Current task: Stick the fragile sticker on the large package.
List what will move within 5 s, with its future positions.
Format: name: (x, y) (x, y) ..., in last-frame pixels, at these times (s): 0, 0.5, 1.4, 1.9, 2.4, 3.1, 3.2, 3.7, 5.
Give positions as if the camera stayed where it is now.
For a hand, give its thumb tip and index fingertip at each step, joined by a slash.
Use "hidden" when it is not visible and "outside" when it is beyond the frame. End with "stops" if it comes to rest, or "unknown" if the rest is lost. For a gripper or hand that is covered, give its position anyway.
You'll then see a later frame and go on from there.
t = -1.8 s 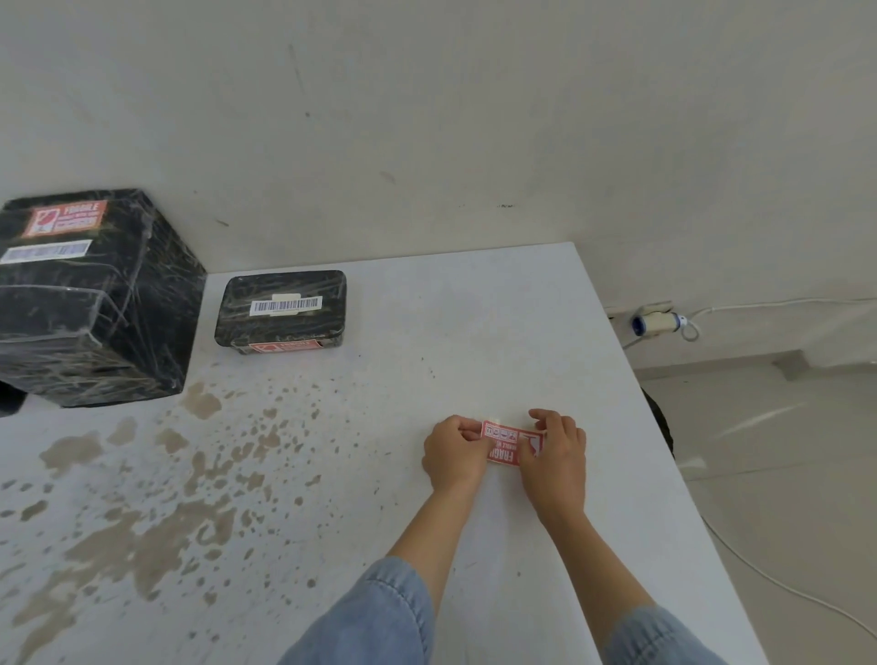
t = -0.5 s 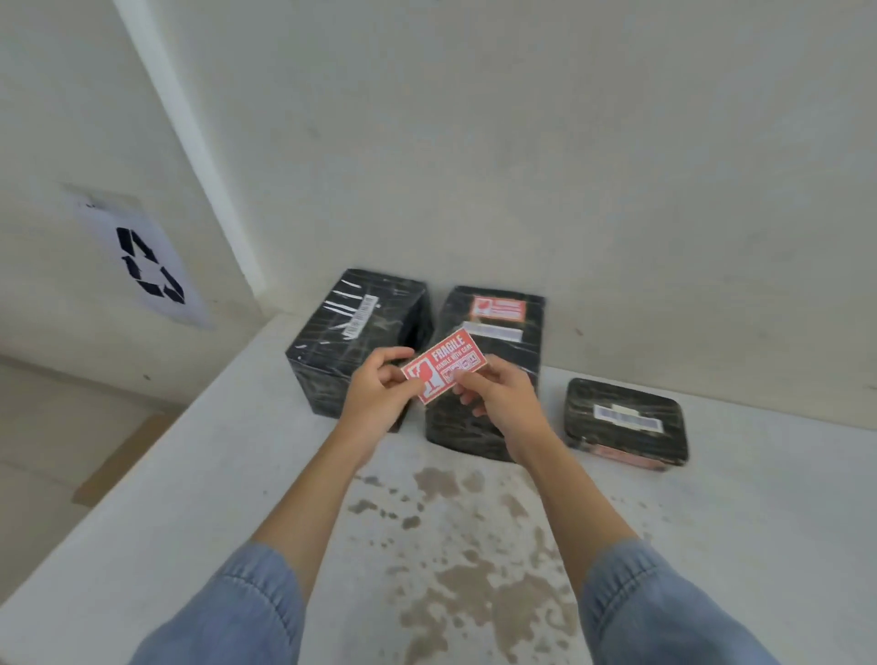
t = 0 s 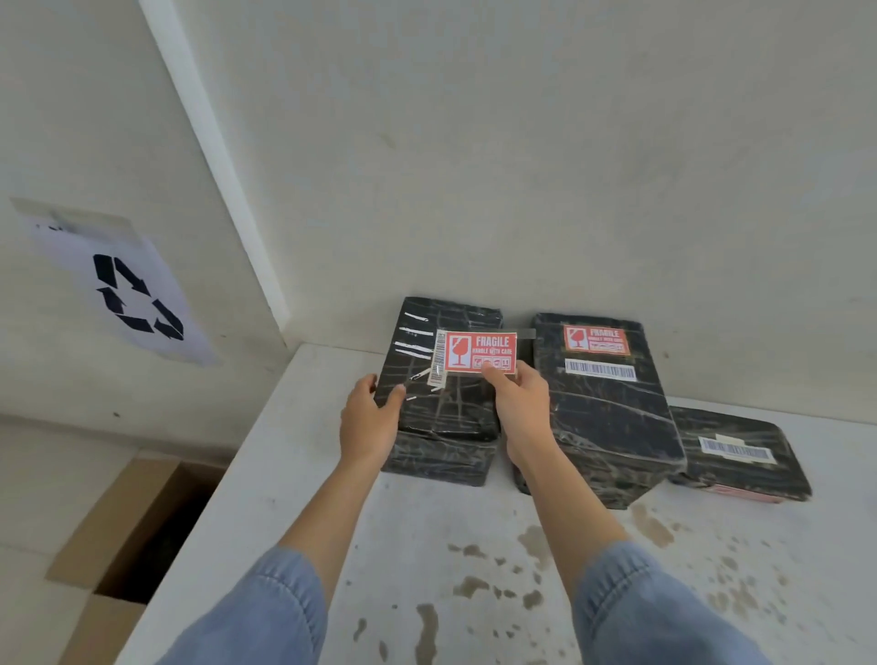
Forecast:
red fragile sticker: (481, 352) (441, 393) (450, 381) (422, 361) (408, 360) (414, 335) (414, 336) (415, 340) (415, 344)
large black wrapped package: (441, 391) (409, 430) (394, 427) (398, 422) (398, 424) (410, 413) stops
left hand: (399, 384)/(382, 376) (351, 417)/(352, 402) (345, 414)/(315, 397) (355, 384)/(330, 365) (387, 364)/(390, 368) (372, 333)/(367, 327) (363, 338)/(371, 335) (379, 342)/(375, 337) (379, 341)/(370, 332)
right hand: (483, 363)/(478, 361) (449, 406)/(441, 410) (457, 390)/(464, 396) (435, 371)/(434, 370) (435, 359)/(432, 366) (436, 335)/(437, 344) (436, 337)/(437, 344) (430, 338)/(431, 344) (434, 341)/(440, 348)

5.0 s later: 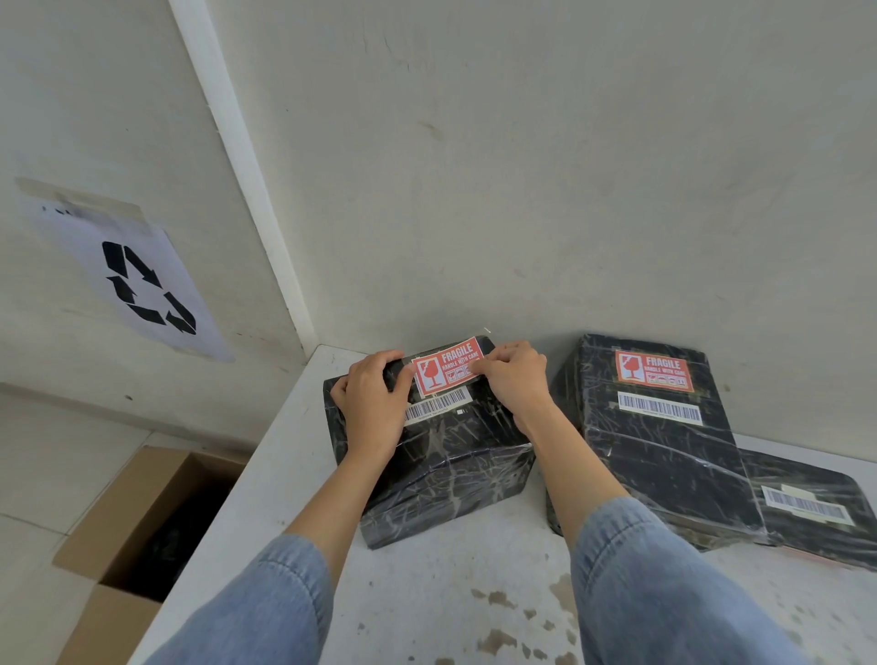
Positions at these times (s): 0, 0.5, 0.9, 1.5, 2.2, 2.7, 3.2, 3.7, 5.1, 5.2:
red fragile sticker: (448, 366) (448, 367) (449, 366) (449, 368) (447, 369) (442, 368) (507, 346) stops
large black wrapped package: (436, 444) (434, 445) (433, 445) (433, 445) (438, 445) (434, 443) (436, 443) (436, 441) (456, 399) (457, 398)
left hand: (408, 360)/(398, 348) (433, 381)/(418, 345) (430, 382)/(415, 343) (426, 382)/(410, 341) (413, 383)/(405, 341) (410, 382)/(404, 342) (411, 381)/(404, 343) (411, 380)/(404, 343) (389, 386)/(373, 375) (391, 389)/(371, 377)
right hand: (468, 360)/(474, 368) (475, 361)/(481, 366) (475, 362)/(482, 371) (483, 362)/(492, 366) (480, 361)/(502, 356) (425, 349)/(492, 349) (469, 331)/(483, 355) (493, 334)/(486, 356) (487, 408)/(523, 379) (488, 403)/(520, 378)

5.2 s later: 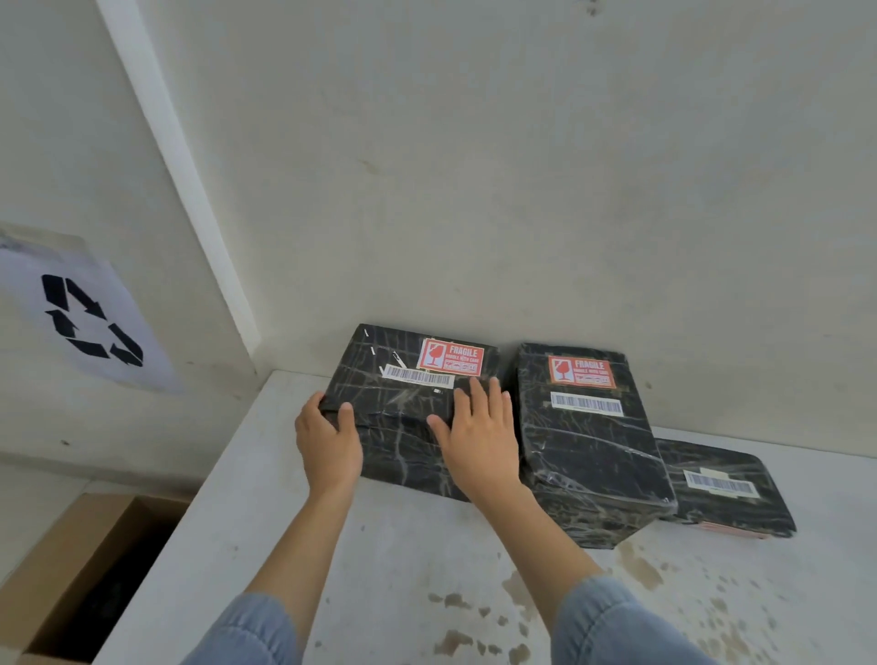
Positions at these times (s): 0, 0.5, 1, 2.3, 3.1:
small flat black package: (722, 490) (722, 490) (682, 482) (648, 424) (634, 425)
left hand: (341, 402)/(322, 393) (672, 424)/(644, 395) (709, 529)/(644, 504) (669, 424)/(619, 410) (656, 429)/(603, 427)
right hand: (433, 409)/(463, 386) (712, 436)/(706, 421) (765, 543)/(753, 493) (723, 422)/(725, 412) (701, 435)/(716, 412)

